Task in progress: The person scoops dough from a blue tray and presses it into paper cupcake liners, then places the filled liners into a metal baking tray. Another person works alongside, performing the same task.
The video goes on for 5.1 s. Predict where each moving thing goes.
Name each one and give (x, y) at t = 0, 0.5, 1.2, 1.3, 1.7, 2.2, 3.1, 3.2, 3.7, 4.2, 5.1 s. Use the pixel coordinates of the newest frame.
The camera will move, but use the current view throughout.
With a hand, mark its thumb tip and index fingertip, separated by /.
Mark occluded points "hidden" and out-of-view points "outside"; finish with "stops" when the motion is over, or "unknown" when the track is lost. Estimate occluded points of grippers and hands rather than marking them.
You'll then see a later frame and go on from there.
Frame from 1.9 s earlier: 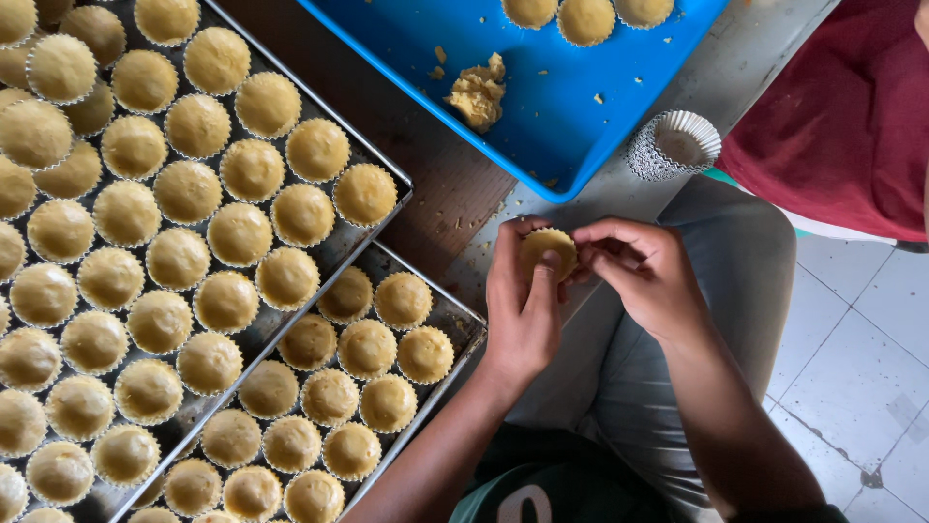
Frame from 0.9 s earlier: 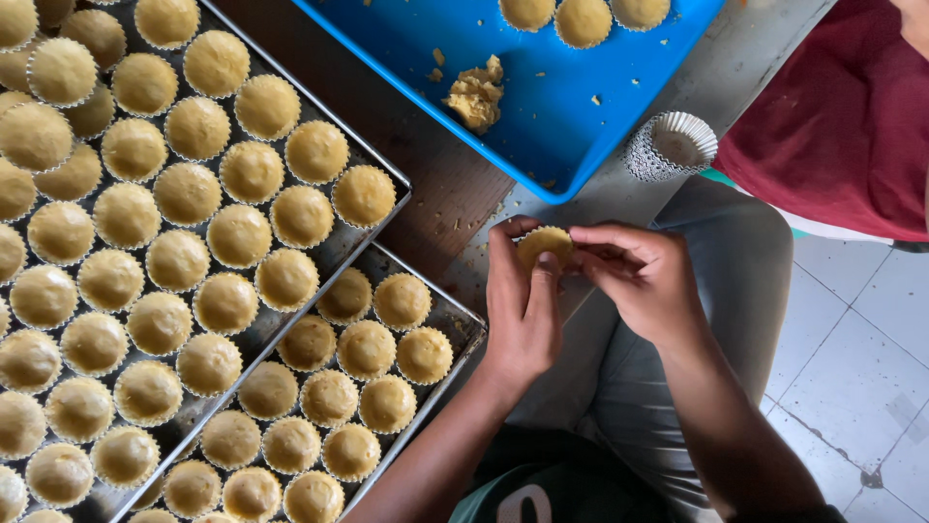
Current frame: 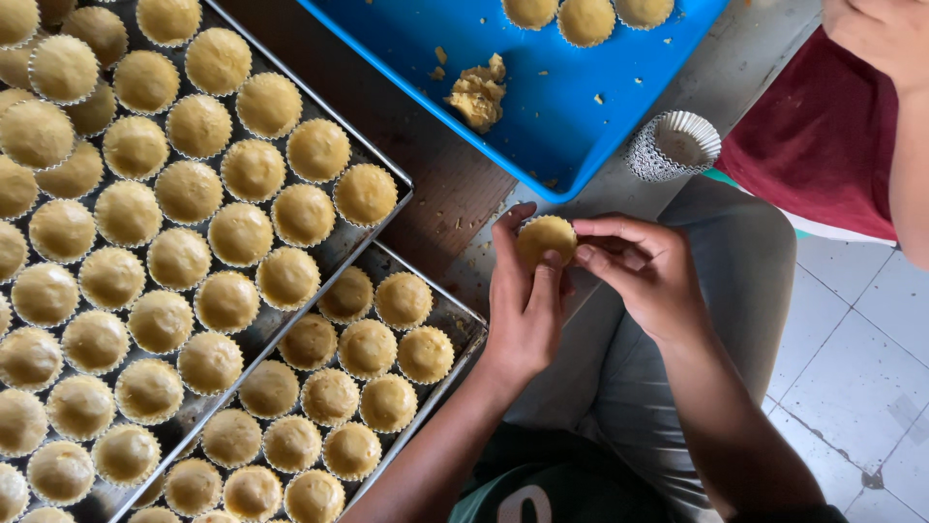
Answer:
fluted metal tart mold: (546, 243) (544, 236) (539, 243) (542, 243) (545, 246) (547, 243) (542, 245) (544, 247) (538, 245) (563, 268) (557, 238)
left hand: (541, 257)/(537, 211) (537, 253)/(534, 213) (537, 259)/(528, 218) (539, 256)/(538, 223) (546, 257)/(537, 221) (543, 262)/(542, 223) (541, 250)/(529, 224) (541, 253)/(532, 224) (522, 248)/(527, 221) (562, 243)/(574, 245) (513, 250)/(536, 202)
right hand: (574, 251)/(573, 229) (575, 268)/(566, 222) (576, 266)/(576, 228) (571, 265)/(575, 227) (576, 267)/(580, 234) (570, 264)/(579, 235) (579, 259)/(576, 241) (576, 258)/(575, 240) (586, 255)/(577, 236) (606, 233)/(595, 224) (569, 187)/(564, 154)

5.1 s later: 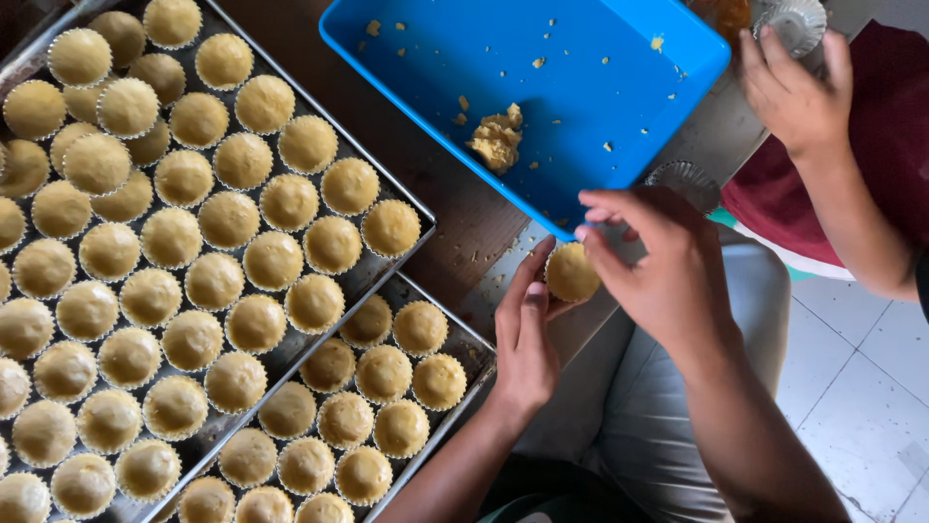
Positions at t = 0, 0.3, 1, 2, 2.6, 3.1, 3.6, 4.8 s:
fluted metal tart mold: (572, 272) (576, 278) (616, 163) (590, 68) stops
fluted metal tart mold: (684, 187) (684, 187) hidden (693, 190) (568, 280) (552, 281) (549, 280) (551, 289)
piece of yellow dough: hidden hidden hidden hidden hidden hidden (535, 153) (554, 283)
left hand: (532, 282)/(553, 238) (530, 287)/(550, 238) (539, 288)/(571, 265) (557, 291)/(579, 278) (567, 297)/(553, 249) (550, 289)/(545, 254) (549, 288)/(548, 257) (545, 298)/(553, 262)
right hand: (585, 225)/(582, 196) (570, 304)/(566, 237) (591, 191)/(621, 129) (703, 172)/(697, 176) (569, 257)/(568, 263) (510, 163)/(486, 121) (527, 181)/(521, 121) (564, 292)/(565, 290)

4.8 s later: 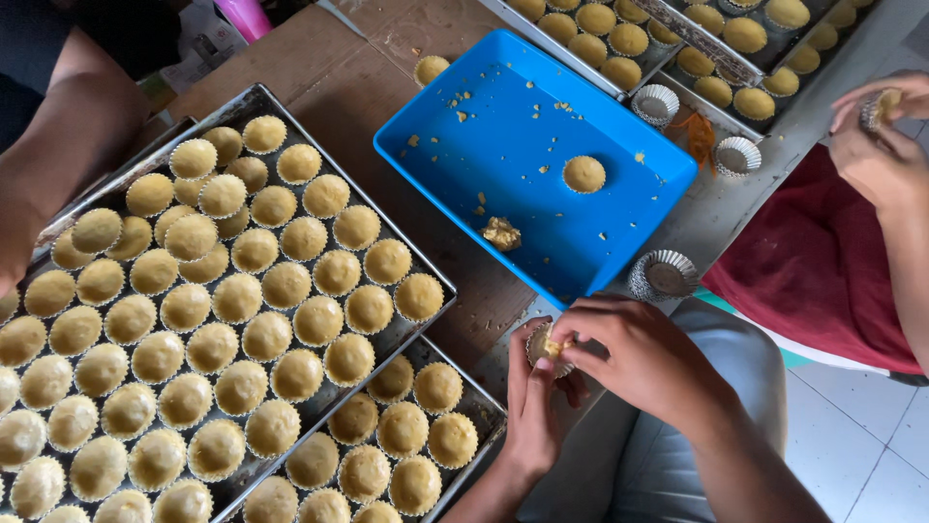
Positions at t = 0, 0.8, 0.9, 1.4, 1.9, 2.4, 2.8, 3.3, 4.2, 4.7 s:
fluted metal tart mold: (550, 350) (554, 355) (559, 356) (567, 355) (565, 348) (568, 353) (568, 351) (574, 353) (580, 357) (584, 360)
piece of yellow dough: (553, 346) (553, 352) (556, 353) (565, 351) (564, 345) (569, 351) (568, 350) (575, 353) (580, 357) (584, 360)
left hand: (546, 359)/(554, 329) (562, 350)/(551, 346) (564, 351)/(557, 350) (563, 349)/(567, 351) (572, 347)/(567, 348) (557, 344)/(559, 365) (555, 343)/(564, 358) (561, 342)/(568, 355) (571, 347)/(566, 334) (569, 348)/(576, 350)
right hand: (561, 354)/(562, 352) (571, 345)/(557, 337) (565, 355)/(558, 339) (575, 344)/(604, 353) (572, 343)/(595, 347) (569, 350)/(560, 333) (573, 345)/(573, 336) (571, 337)/(594, 352) (577, 339)/(585, 352) (575, 351)/(577, 353)

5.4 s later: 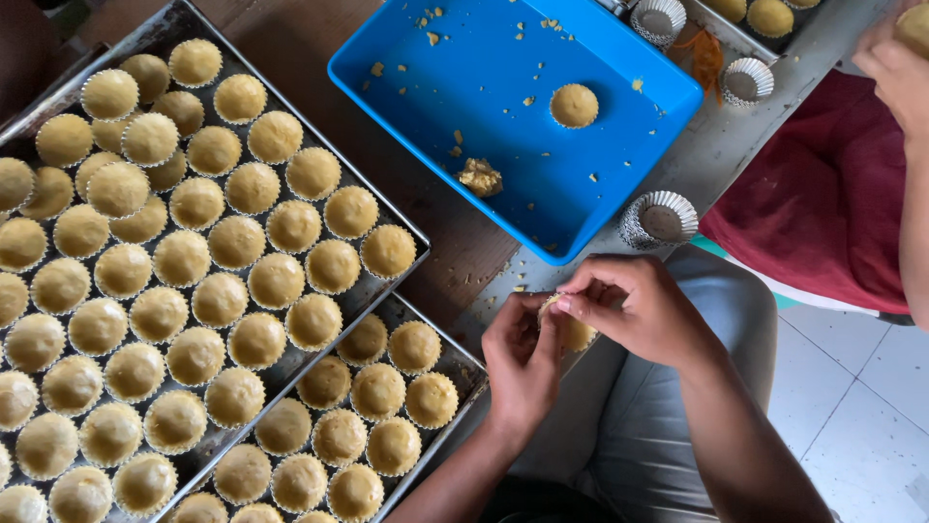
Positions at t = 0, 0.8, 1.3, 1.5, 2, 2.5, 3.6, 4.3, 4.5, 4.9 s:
left hand: (549, 305)/(555, 301) (544, 299)/(557, 298) (550, 305)/(557, 295) (550, 303)/(561, 297) (530, 306)/(558, 291) (552, 303)/(556, 292) (549, 304)/(546, 288) (543, 300)/(552, 293) (536, 299)/(543, 286) (536, 305)/(542, 293)
right hand: (564, 300)/(565, 299) (562, 302)/(570, 299) (563, 288)/(561, 288) (563, 297)/(568, 299) (566, 294)/(567, 290) (565, 295)/(564, 292) (555, 301)/(554, 293) (554, 298)/(551, 295) (555, 311)/(549, 287) (502, 194)/(498, 169)

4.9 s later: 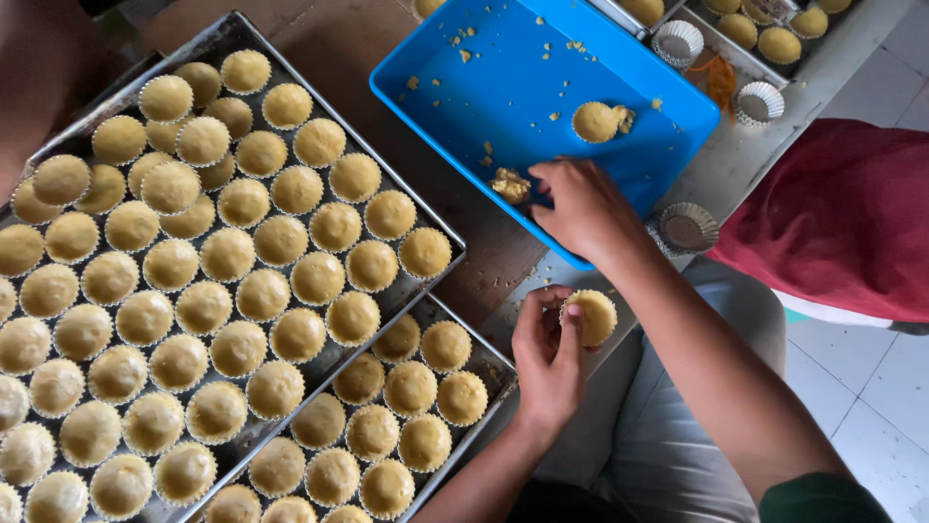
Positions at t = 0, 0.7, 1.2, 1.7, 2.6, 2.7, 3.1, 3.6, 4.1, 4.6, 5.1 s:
left hand: (569, 304)/(572, 294) (553, 299)/(566, 297) (586, 309)/(574, 295) (597, 312)/(588, 291) (589, 305)/(591, 292) (591, 302)/(590, 289) (590, 301)/(590, 291) (585, 308)/(588, 293) (593, 312)/(587, 288) (588, 309)/(591, 301) (595, 316)/(588, 299)
right hand: (531, 200)/(527, 177) (593, 291)/(593, 283) (608, 346)/(612, 322) (608, 309)/(607, 293) (601, 319)/(597, 300) (601, 321)/(599, 307) (600, 322)/(598, 306) (601, 314)/(598, 298) (601, 303)/(599, 296) stops

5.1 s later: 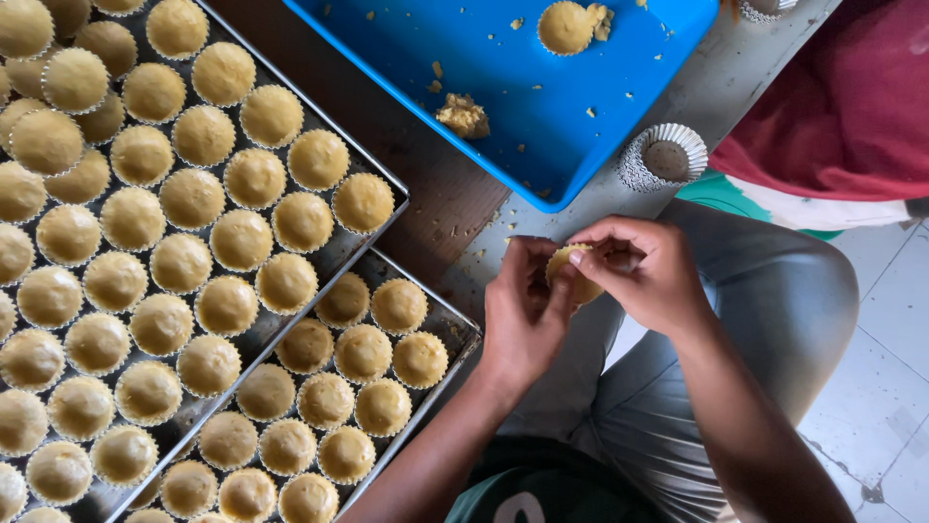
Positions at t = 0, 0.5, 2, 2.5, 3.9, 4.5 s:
right hand: (574, 257)/(571, 248) (570, 254)/(570, 248) (572, 274)/(569, 258) (577, 255)/(576, 250) (588, 272)/(576, 253) (577, 253)/(573, 256)

